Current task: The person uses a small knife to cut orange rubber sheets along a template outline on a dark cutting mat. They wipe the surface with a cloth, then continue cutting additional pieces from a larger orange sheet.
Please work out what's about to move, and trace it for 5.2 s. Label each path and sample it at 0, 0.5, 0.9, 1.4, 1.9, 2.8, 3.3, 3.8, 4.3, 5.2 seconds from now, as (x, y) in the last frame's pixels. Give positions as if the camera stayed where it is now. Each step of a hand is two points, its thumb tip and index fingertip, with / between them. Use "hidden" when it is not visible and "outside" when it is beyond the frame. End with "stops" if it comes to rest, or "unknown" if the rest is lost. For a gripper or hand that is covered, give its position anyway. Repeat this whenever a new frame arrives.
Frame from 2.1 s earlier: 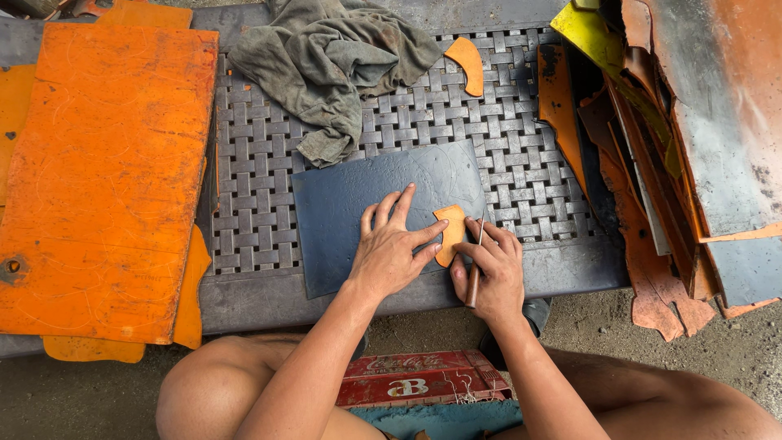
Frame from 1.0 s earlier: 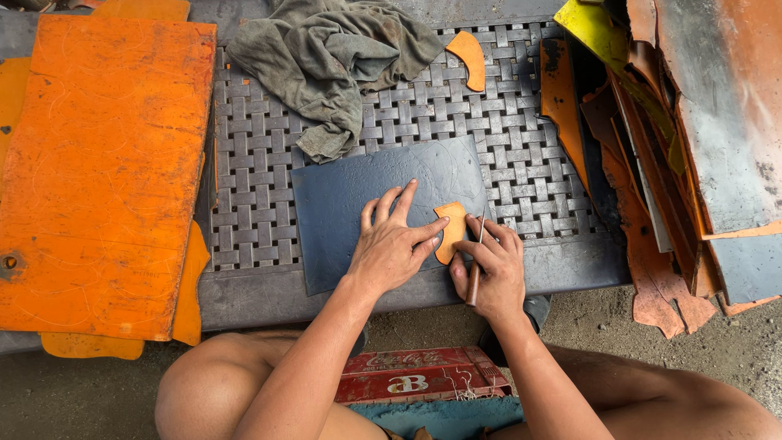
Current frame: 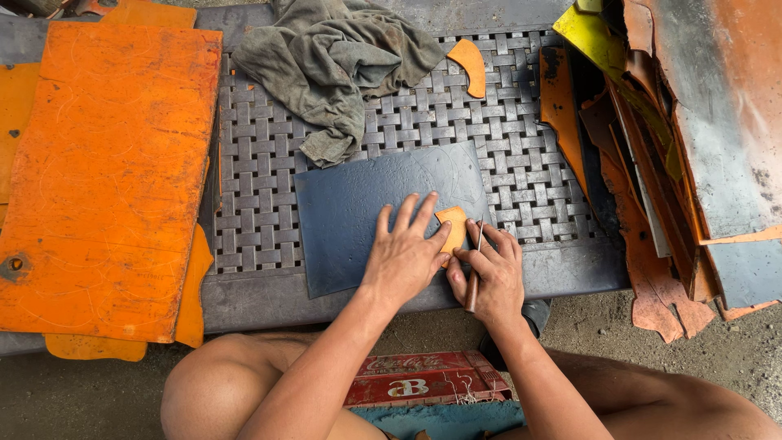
small curved orange template: (455, 230) (455, 226) (457, 232) (456, 231) (459, 233) (453, 232) (449, 232) (448, 246) (447, 246) (448, 235)
small wooden-handled knife: (474, 276) (527, 239) (523, 192) (520, 220) (477, 321) (441, 325) (543, 198) (452, 191) (442, 191) (468, 160)
left hand: (442, 257)/(447, 228) (437, 244)/(449, 225) (436, 242)/(452, 220) (432, 240)/(453, 218) (444, 242)/(450, 224) (463, 241)/(460, 246) (472, 254)/(470, 257) (464, 254)/(461, 254) (462, 262)/(459, 257) (458, 253)/(454, 240)
right hand: (452, 263)/(459, 251) (504, 215)/(487, 214) (497, 176)/(483, 198) (495, 193)/(480, 212) (462, 280)/(462, 292) (433, 302)/(438, 288) (494, 178)/(487, 177) (425, 212)/(443, 226) (421, 210)/(437, 220) (439, 162)/(449, 183)

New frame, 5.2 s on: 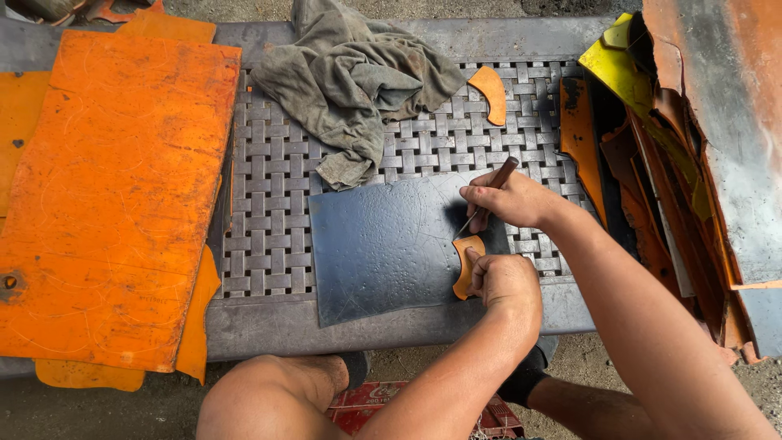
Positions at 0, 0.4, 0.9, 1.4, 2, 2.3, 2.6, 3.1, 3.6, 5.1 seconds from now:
small curved orange template: (468, 264) (476, 255) (482, 289) (477, 292) (499, 268) (515, 263) (513, 263) (513, 263) (507, 259) (514, 263)
small wooden-handled knife: (492, 189) (718, 231) (681, 362) (570, 296) (541, 305) (545, 308) (549, 308) (556, 307) (565, 306) (548, 303)
left hand: (479, 283)/(474, 269) (478, 302)/(468, 291) (437, 304)/(466, 261) (460, 275)/(474, 272) (486, 287)/(490, 260) (506, 278)/(508, 255) (489, 270)/(504, 255) (514, 307)/(497, 255) (489, 289)/(482, 261) (491, 286)/(491, 268)
right hand: (463, 191)/(472, 212) (672, 203)/(649, 221) (648, 339)/(646, 345) (547, 278)/(557, 269) (522, 289)/(533, 277) (524, 288)/(536, 278) (532, 288)/(538, 276) (545, 289)/(543, 275) (547, 283)/(548, 274) (528, 285)/(536, 274)

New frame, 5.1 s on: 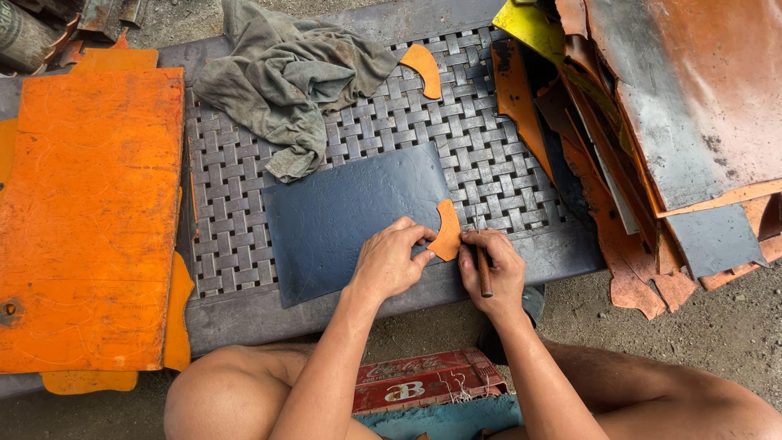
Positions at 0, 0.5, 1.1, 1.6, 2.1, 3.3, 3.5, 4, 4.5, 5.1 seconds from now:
small curved orange template: (448, 231) (449, 231) (434, 229) (437, 233) (433, 243) (426, 248) (428, 248) (396, 253) (469, 281) (474, 290)
small wooden-handled knife: (483, 264) (483, 264) (486, 265) (483, 268) (480, 274) (478, 276) (497, 268) (499, 267) (520, 264) (503, 262)
dark rectangular mat: (360, 225) (360, 225) (360, 225) (360, 225) (360, 225) (360, 225) (360, 225) (360, 225) (360, 225) (384, 278)
left hand: (431, 257)/(432, 240) (415, 227)/(422, 217) (428, 257)/(415, 242) (436, 255)/(423, 223) (438, 260)/(414, 259) (418, 284)/(411, 242) (422, 260)/(408, 239) (397, 272)/(373, 249) (410, 268)/(390, 236) (316, 368)/(313, 365)
right hand: (464, 250)/(467, 238) (464, 250)/(467, 239) (473, 254)/(469, 239) (471, 257)/(467, 242) (456, 268)/(455, 254) (449, 269)/(453, 258) (480, 263)/(471, 247) (477, 255)/(473, 244) (479, 249)/(491, 244) (466, 256)/(475, 254)

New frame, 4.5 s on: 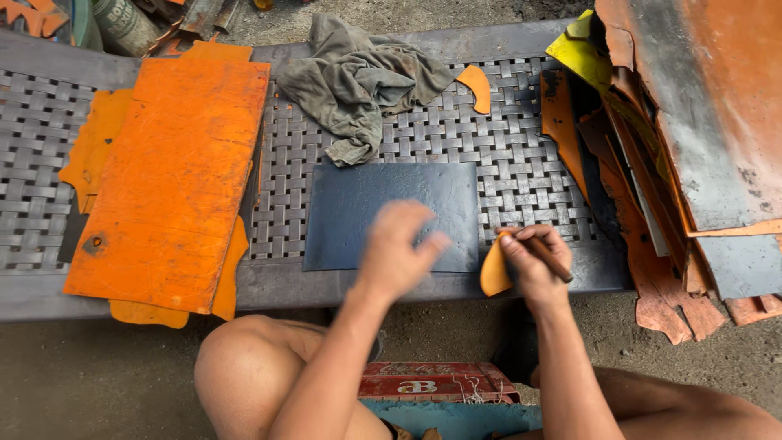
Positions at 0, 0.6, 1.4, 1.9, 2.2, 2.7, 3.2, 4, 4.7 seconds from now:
small curved orange template: (495, 266) (499, 275) (518, 275) (538, 270) (537, 271) (488, 245) stops
small wooden-handled knife: (545, 257) (529, 253) (557, 261) (582, 259) (583, 263) (562, 251) (691, 168) outside outside
dark rectangular mat: (392, 216) (412, 265) (411, 270) (198, 219) (162, 141) stops
large orange sheet with gray stripe: (715, 104) (715, 104) (715, 104) (715, 104) (715, 104) (715, 104) (715, 104) (715, 104) (735, 111)
left hand: (443, 243)/(428, 214) (343, 330)/(339, 331) (357, 316)/(370, 318) (153, 317)/(168, 291) (135, 273)/(143, 277) (406, 295)/(398, 258) (429, 287)/(418, 249) (584, 78)/(564, 96) (574, 65)/(574, 77)
right hand: (507, 240)/(518, 236) (494, 245)/(502, 244) (526, 245)/(535, 244) (553, 241)/(563, 239) (553, 243)/(563, 241) (534, 231)/(544, 235) (668, 158)/(698, 164) (760, 177)/(758, 193) outside

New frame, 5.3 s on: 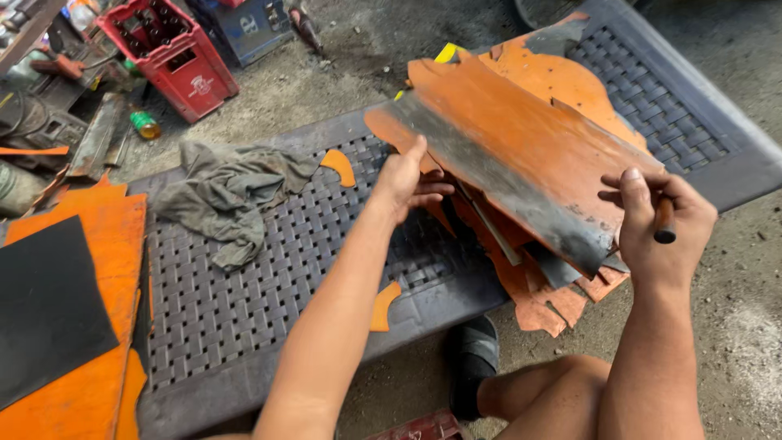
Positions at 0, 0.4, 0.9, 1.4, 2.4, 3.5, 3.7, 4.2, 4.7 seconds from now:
small curved orange template: (382, 306) (382, 306) (382, 306) (391, 328) hidden (454, 259) stops
small wooden-handled knife: (663, 218) (638, 228) (509, 299) (414, 336) (444, 273) (429, 302) (425, 298) (433, 302) (426, 305)
large orange sheet with gray stripe: (519, 159) (508, 135) (328, 124) (183, 322) (365, 327) (334, 300) stops
gray-green cloth: (230, 196) (230, 196) (230, 196) (230, 196) (230, 196) (206, 161) (128, 196) (288, 291) (185, 296)
left hand: (418, 137)/(438, 161) (431, 123)/(455, 145) (253, 177)/(293, 183) (87, 405)/(133, 393) (333, 433)/(364, 433) (202, 157)/(182, 159) (135, 224)/(87, 217) (368, 348)/(363, 312) (182, 338)/(162, 305)
right hand: (631, 171)/(622, 179) (627, 168)/(619, 179) (464, 275)/(465, 255) (409, 330)/(393, 316) (447, 281)/(437, 271) (435, 298)/(418, 274) (424, 295)/(416, 273) (442, 300)/(423, 267) (433, 304)/(416, 282)

